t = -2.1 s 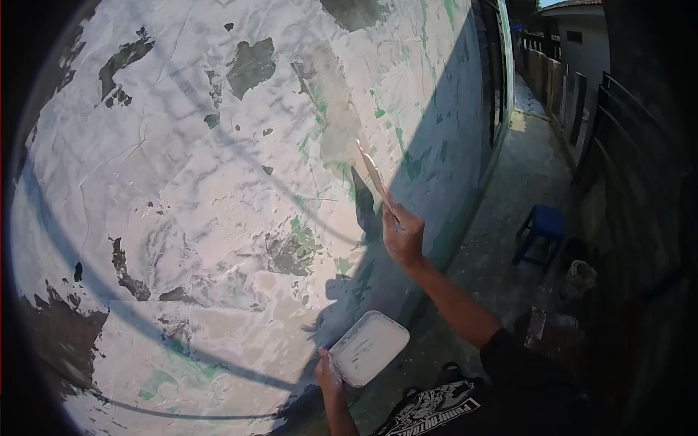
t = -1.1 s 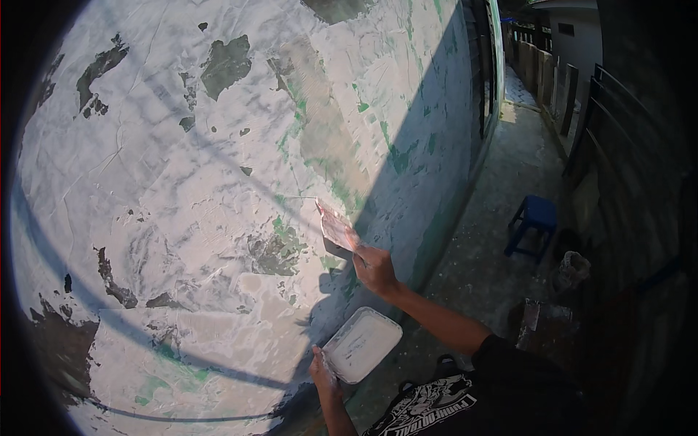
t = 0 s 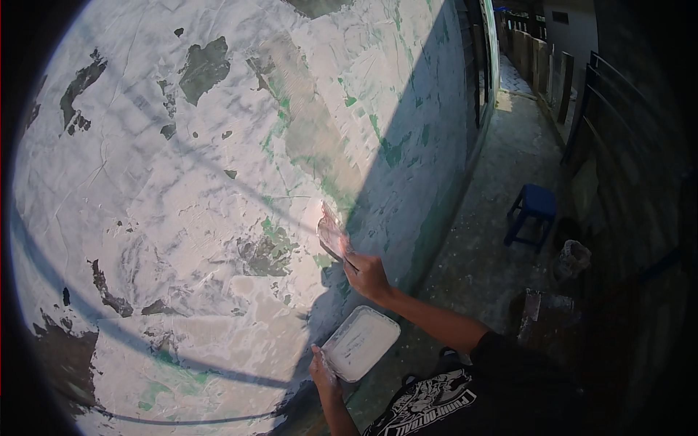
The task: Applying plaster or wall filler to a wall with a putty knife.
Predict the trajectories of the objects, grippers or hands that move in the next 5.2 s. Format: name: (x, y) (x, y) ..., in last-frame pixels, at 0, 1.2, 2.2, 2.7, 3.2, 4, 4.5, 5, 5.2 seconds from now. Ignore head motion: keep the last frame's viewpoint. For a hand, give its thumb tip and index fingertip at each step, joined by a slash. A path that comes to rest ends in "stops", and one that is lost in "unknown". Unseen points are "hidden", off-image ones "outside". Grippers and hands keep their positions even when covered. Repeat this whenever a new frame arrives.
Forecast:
pink plastic putty scraper: (332, 233) (344, 246) (317, 230) (338, 243) (385, 256) (427, 292) (424, 291) (422, 337) (410, 341)
rectangular plastic tub of filler: (360, 343) (363, 347) (366, 343) (371, 341) (395, 327) (433, 308) (436, 308) (415, 332) (416, 341)
left hand: (313, 348)/(333, 345) (315, 352)/(333, 351) (323, 351)/(340, 347) (329, 350)/(345, 348) (345, 337)/(362, 335) (380, 313)/(396, 309) (383, 307)/(400, 304) (362, 339)/(382, 333) (363, 348)/(384, 342)
right hand: (349, 259)/(343, 243) (358, 274)/(355, 263) (336, 255)/(331, 232) (349, 269)/(347, 247) (406, 256)/(395, 242) (444, 280)/(429, 279) (451, 281)/(433, 280) (446, 313)/(425, 319) (445, 321)/(420, 328)

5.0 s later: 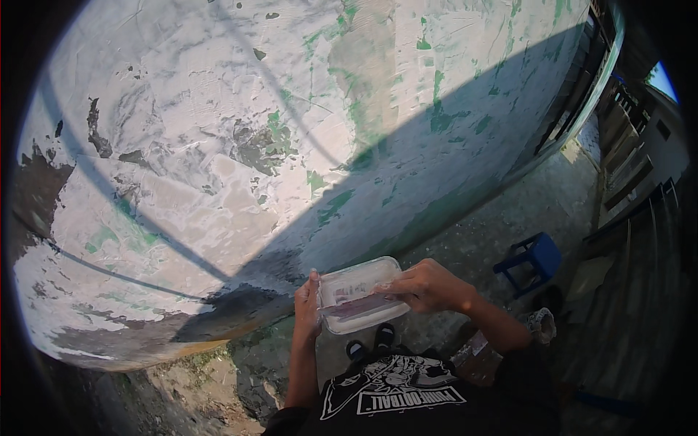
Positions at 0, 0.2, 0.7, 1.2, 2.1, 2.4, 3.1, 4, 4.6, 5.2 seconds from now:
pink plastic putty scraper: (362, 304) (350, 302) (351, 329) (377, 293) (439, 245) (450, 239) (458, 218) outside outside outside
rectangular plastic tub of filler: (362, 295) (358, 304) (356, 316) (378, 296) (426, 255) (433, 253) (442, 242) (423, 222) (386, 240) (387, 246)
left hand: (310, 273)/(332, 278) (307, 282)/(330, 288) (308, 293)/(329, 300) (330, 272)/(350, 280) (379, 242)/(395, 248) (390, 243)/(402, 247) (401, 222)/(411, 227) (371, 206)/(391, 211) (334, 232)/(354, 234) (337, 234)/(355, 237)
right hand: (397, 296)/(374, 290) (393, 303)/(365, 294) (388, 320)/(359, 315) (411, 292)/(389, 284) (460, 241)/(447, 234) (467, 237)/(456, 228) (476, 221)/(468, 208) (514, 4)/outside outside outside

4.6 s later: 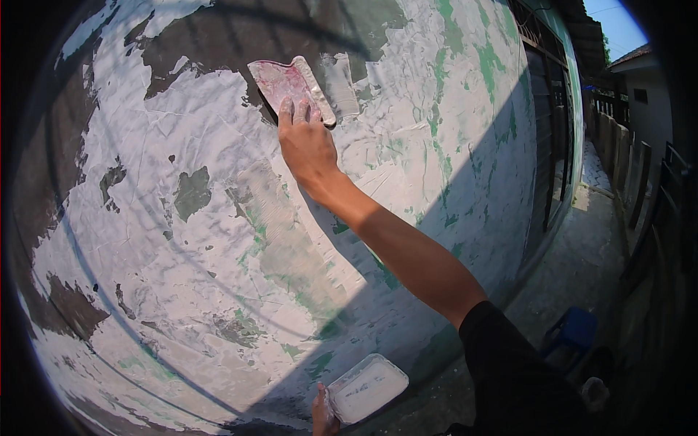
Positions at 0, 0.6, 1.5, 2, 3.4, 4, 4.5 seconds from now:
pink plastic putty scraper: (291, 90) (310, 92) (309, 40) (267, 58) (356, 408) (349, 389) (353, 400)
rectangular plastic tub of filler: (368, 388) (372, 391) (370, 394) (368, 399) (371, 398) (372, 401) (372, 405)
right hand: (293, 129)/(292, 99) (316, 131)/(311, 100) (318, 84)/(320, 59) (285, 107)/(287, 88) (403, 399)/(361, 398) (389, 389)/(358, 390) (389, 401)/(362, 402)

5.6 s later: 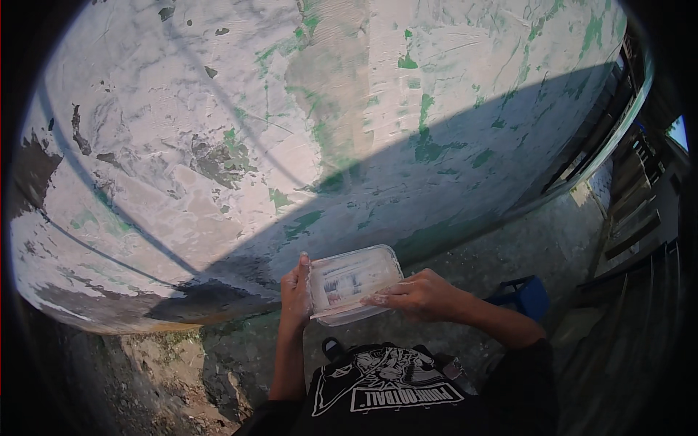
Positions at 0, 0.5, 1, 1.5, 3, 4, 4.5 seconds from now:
pink plastic putty scraper: (349, 310) (349, 296) (349, 307) (347, 316) (350, 301) (434, 123) hidden
rectangular plastic tub of filler: (354, 284) (360, 289) (357, 293) (353, 301) (357, 306) (369, 204) (373, 132)
left hand: (303, 257)/(326, 266) (306, 259)/(331, 269) (304, 264)/(328, 274) (300, 270)/(325, 280) (302, 276)/(322, 285) (292, 168)/(329, 179) (283, 91)/(327, 111)
right hand: (397, 303)/(364, 300) (402, 300)/(366, 290) (406, 309)/(367, 299) (397, 319)/(359, 310) (399, 306)/(371, 290) (475, 152)/(441, 133) unknown

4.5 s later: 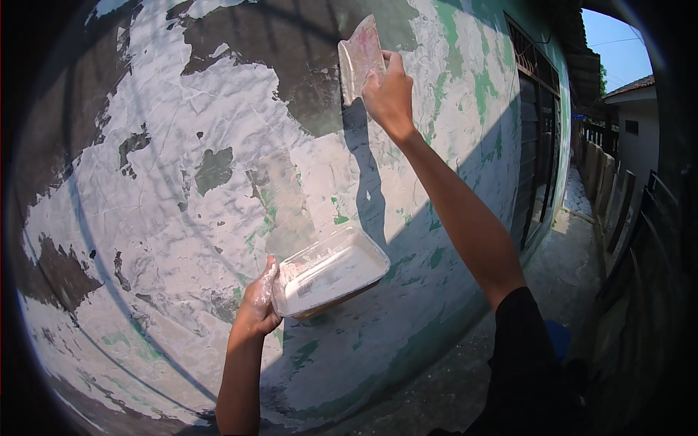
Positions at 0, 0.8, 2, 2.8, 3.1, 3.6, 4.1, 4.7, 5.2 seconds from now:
pink plastic putty scraper: (361, 60) (329, 77) (331, 80) (304, 123) (313, 111) (280, 124) (261, 120) (278, 88) (238, 93)
rectangular plastic tub of filler: (330, 274) (319, 343) (323, 381) (322, 387) (324, 387) (327, 386) (331, 386) (327, 392) (326, 392)
left hand: (268, 258)/(298, 266) (264, 328)/(292, 334) (273, 372)/(294, 377) (273, 377)/(295, 381) (274, 381)/(294, 384) (278, 381)/(298, 386) (285, 378)/(307, 383) (277, 386)/(298, 390) (275, 387)/(295, 390)
right hand: (372, 81)/(380, 61) (339, 120)/(338, 88) (333, 120)/(340, 92) (311, 162)/(314, 131) (321, 157)/(325, 124) (290, 167)/(294, 137) (280, 173)/(281, 142) (283, 146)/(288, 118) (254, 141)/(256, 124)

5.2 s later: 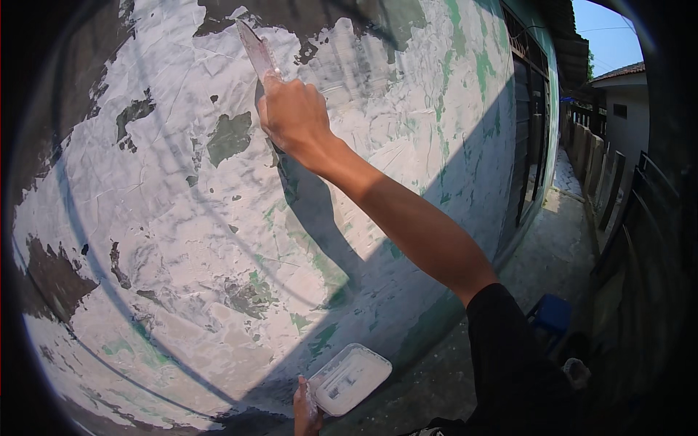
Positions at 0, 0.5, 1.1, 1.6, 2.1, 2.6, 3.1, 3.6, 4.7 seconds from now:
pink plastic putty scraper: (258, 54) (255, 47) (260, 59) (273, 96) (385, 51) (400, 50) (391, 45) (386, 52) (386, 62)
rectangular plastic tub of filler: (350, 379) (346, 383) (347, 382) (350, 383) (340, 393) (360, 383) (385, 372) (399, 361) (419, 346)
left hand: (296, 380)/(317, 381) (294, 383)/(318, 384) (294, 383)/(319, 384) (298, 381)/(321, 382) (292, 393)/(310, 390) (319, 389)/(323, 385) (335, 376)/(353, 376) (352, 364)/(370, 363) (378, 352)/(392, 350)
right hand: (275, 105)/(276, 89) (276, 87)/(279, 70) (286, 102)/(285, 80) (294, 137)/(294, 111) (375, 77)/(385, 68) (398, 84)/(405, 70) (389, 85)/(391, 67) (391, 94)/(391, 77) (390, 103)/(393, 81)

